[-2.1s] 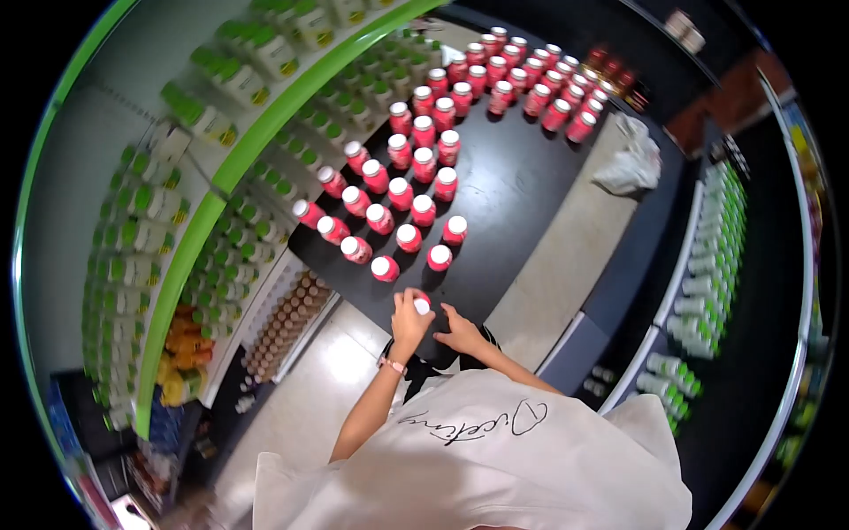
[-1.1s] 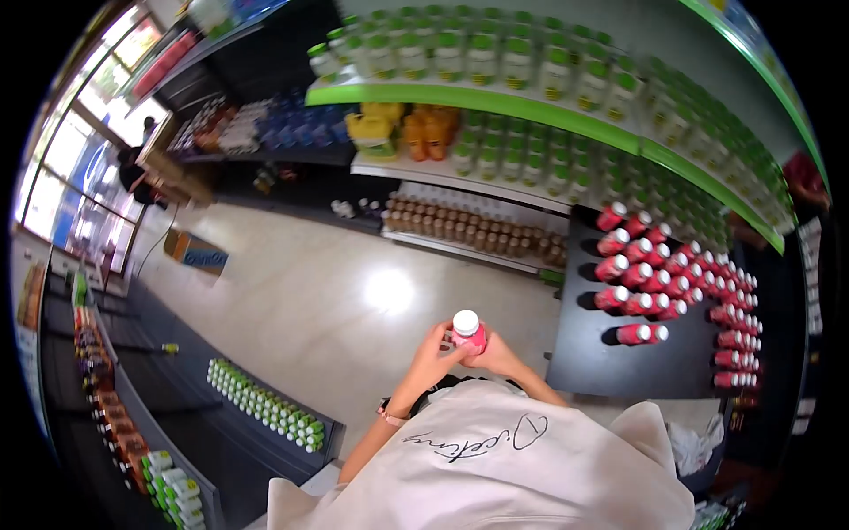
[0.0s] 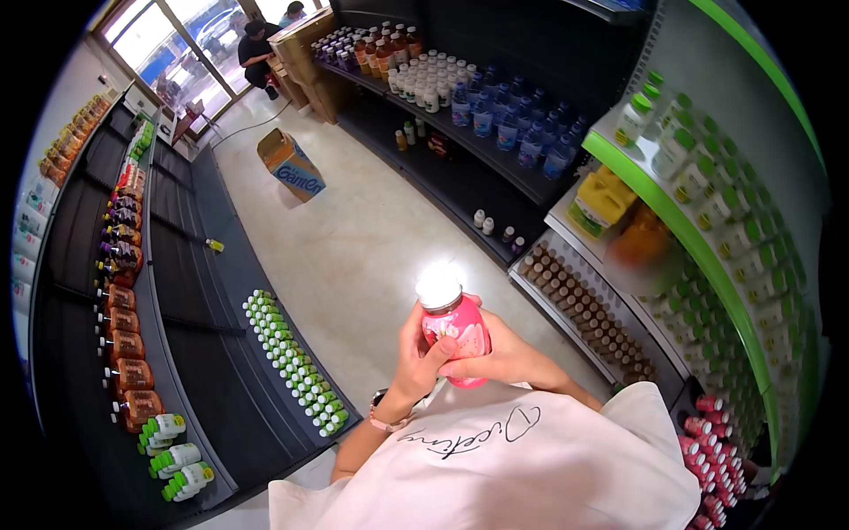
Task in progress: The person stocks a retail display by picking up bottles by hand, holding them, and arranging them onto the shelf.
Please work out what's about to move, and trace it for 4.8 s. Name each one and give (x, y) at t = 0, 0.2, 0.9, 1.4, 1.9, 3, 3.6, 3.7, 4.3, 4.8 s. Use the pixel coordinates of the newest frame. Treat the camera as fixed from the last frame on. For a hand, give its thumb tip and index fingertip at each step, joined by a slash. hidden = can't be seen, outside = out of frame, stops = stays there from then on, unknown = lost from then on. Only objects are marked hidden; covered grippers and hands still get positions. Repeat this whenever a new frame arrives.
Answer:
pink juice bottle with white cap: (455, 334) (424, 284) (339, 117) (326, 81) hidden outside outside outside outside outside
left hand: (450, 337)/(454, 287) (410, 277)/(426, 245) (314, 109)/(315, 93) (307, 80)/(318, 62) (356, 45)/(354, 39) outside outside outside outside outside
right hand: (444, 375)/(428, 323) (412, 322)/(404, 279) (329, 139)/(348, 110) (320, 97)/(336, 76) (355, 68)/(365, 58) outside outside outside outside outside

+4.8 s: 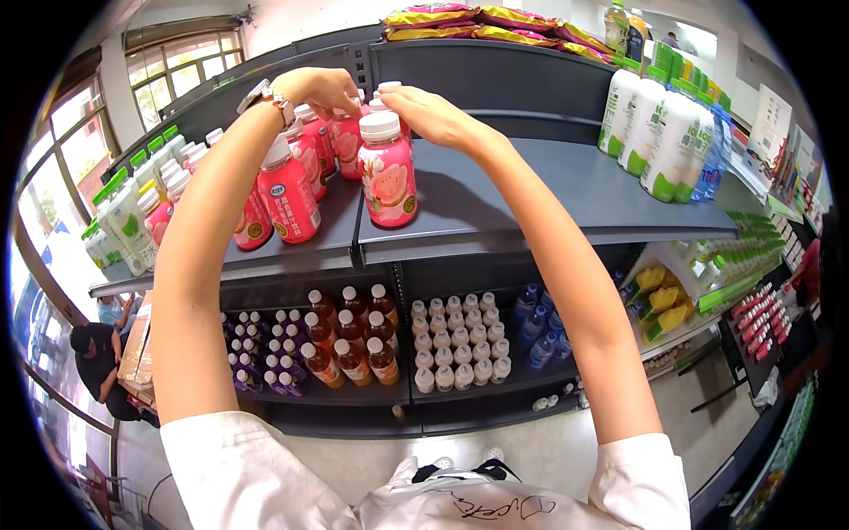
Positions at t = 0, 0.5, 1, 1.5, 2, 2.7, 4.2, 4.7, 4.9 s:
pink juice bottle with white cap: (349, 140) (366, 135) hidden hidden hidden hidden hidden hidden hidden
left hand: (357, 114)/(350, 109) (462, 342)/(474, 300) (538, 437)/(554, 433) (644, 483)/(641, 488) (635, 483)/(631, 495) (759, 440)/(771, 422) (797, 376)/(797, 368) (797, 332)/(795, 341) (788, 326)/(787, 335)
right hand: (387, 94)/(378, 97) (460, 376)/(439, 354) (521, 450)/(513, 442) (629, 491)/(626, 485) (715, 498)/(713, 495) (762, 474)/(762, 471) unknown

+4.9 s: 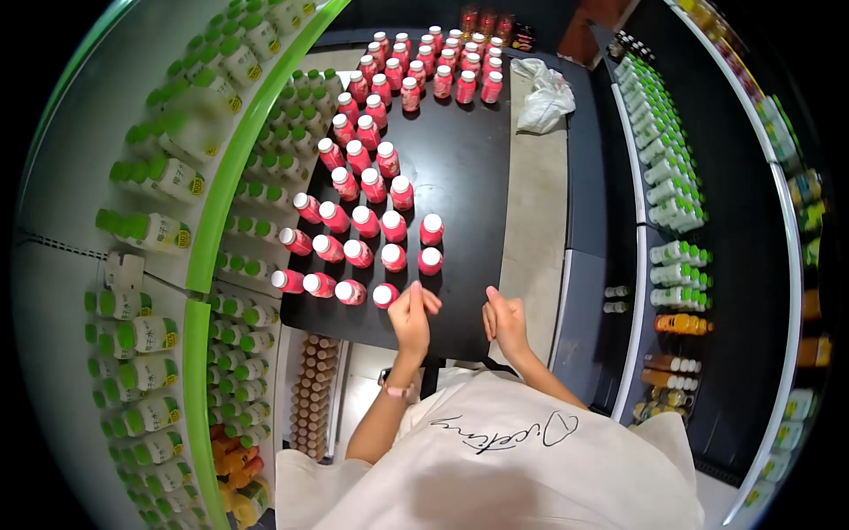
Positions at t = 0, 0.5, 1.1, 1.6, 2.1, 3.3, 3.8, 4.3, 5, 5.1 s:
pink juice bottle with white cap: (430, 261) (431, 261) (486, 353) outside outside outside outside outside outside outside
left hand: (412, 281)/(431, 311) (444, 264)/(422, 244) (505, 355)/(471, 355) outside outside outside outside outside outside unknown
right hand: (492, 285)/(499, 330) (465, 269)/(462, 273) (511, 358)/(472, 348) outside outside outside outside outside outside outside

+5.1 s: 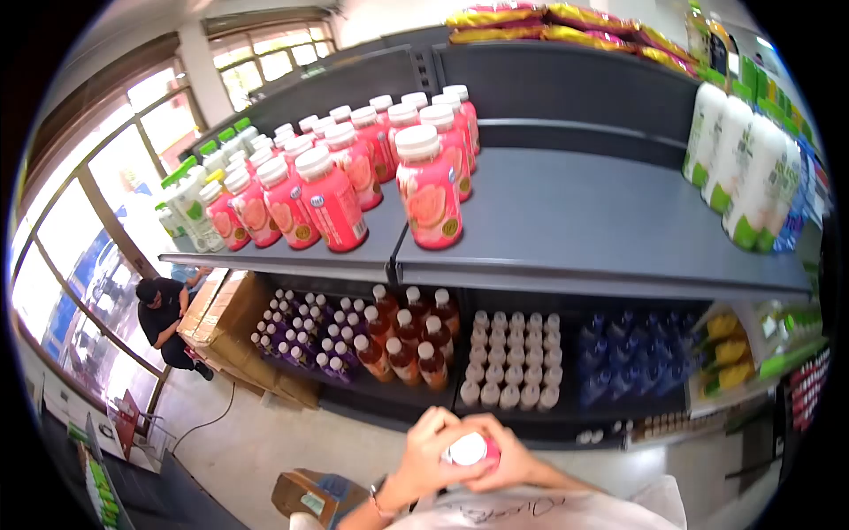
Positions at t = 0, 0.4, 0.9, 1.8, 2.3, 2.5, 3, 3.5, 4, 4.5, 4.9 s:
pink juice bottle with white cap: (474, 453) (369, 348) (347, 125) (401, 165) (401, 165) hidden hidden hidden hidden hidden hidden
left hand: (488, 462)/(478, 437) (353, 369)/(328, 311) (354, 78)/(348, 54) (378, 119)/(383, 92) (427, 481)/(437, 476) (496, 470)/(500, 474) (600, 453)/(606, 449) (692, 503)/(702, 499) unknown
right hand: (462, 486)/(459, 426) (343, 380)/(352, 301) (405, 275)/(427, 236) (432, 265)/(441, 248) (465, 372)/(467, 374) (542, 435)/(533, 454) (600, 514)/(593, 526) (651, 524)/outside (733, 492)/(729, 496) (753, 482)/(750, 487) unknown

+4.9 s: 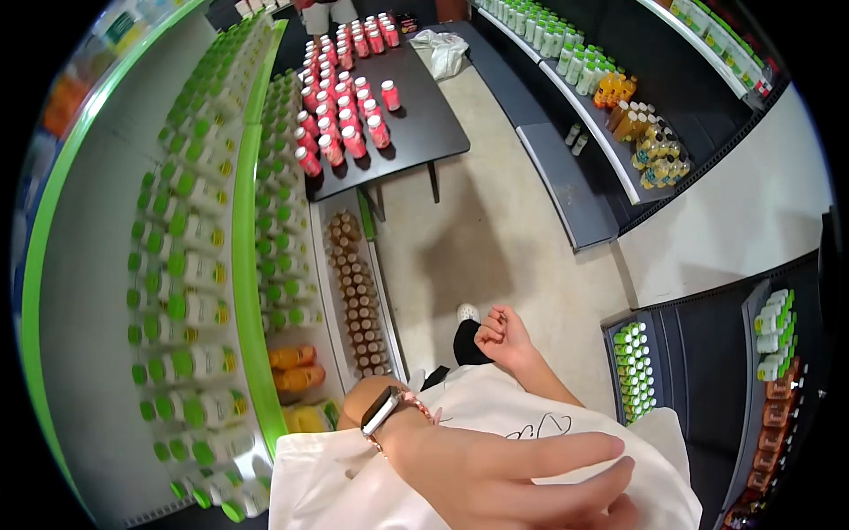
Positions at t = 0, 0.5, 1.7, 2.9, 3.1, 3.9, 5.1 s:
pink juice bottle with white cap: (390, 95) (390, 95) (390, 95) (431, 38) (469, 51) (574, 209) outside
left hand: outside (571, 91)/(577, 77) (396, 80)/(385, 79) (420, 24)/(408, 20) (468, 38)/(459, 27) (618, 230)/(625, 221) outside
right hand: (493, 305)/(499, 317) (496, 215)/(503, 222) (408, 88)/(410, 87) (439, 23)/(419, 40) (491, 36)/(456, 49) (612, 192)/(579, 212) outside

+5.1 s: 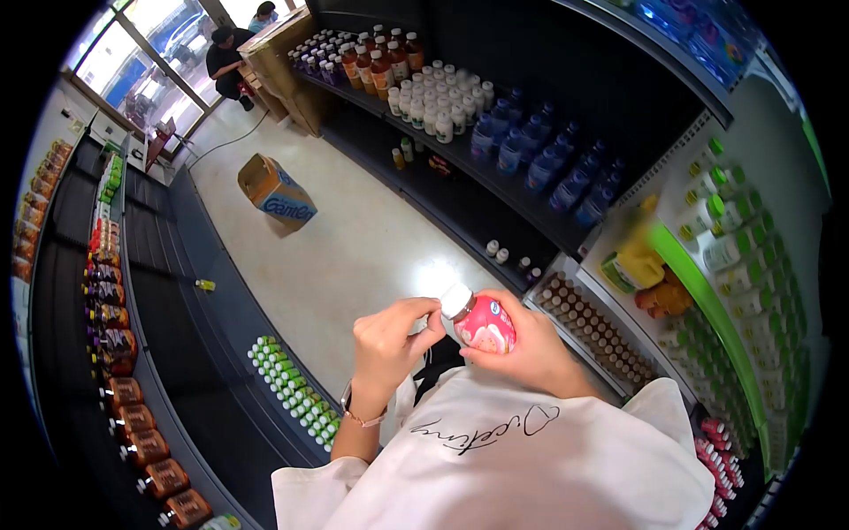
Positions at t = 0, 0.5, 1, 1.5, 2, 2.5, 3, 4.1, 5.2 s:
pink juice bottle with white cap: (480, 322) (347, 200) (315, 85) (317, 30) outside outside outside outside outside
left hand: (432, 314)/(432, 307) (324, 210)/(321, 202) (303, 95)/(300, 93) (331, 55)/(319, 39) outside outside outside outside outside
right hand: (465, 353)/(480, 299) (347, 243)/(363, 203) (311, 112)/(323, 95) (321, 25)/(341, 29) (282, 9)/outside outside outside outside outside

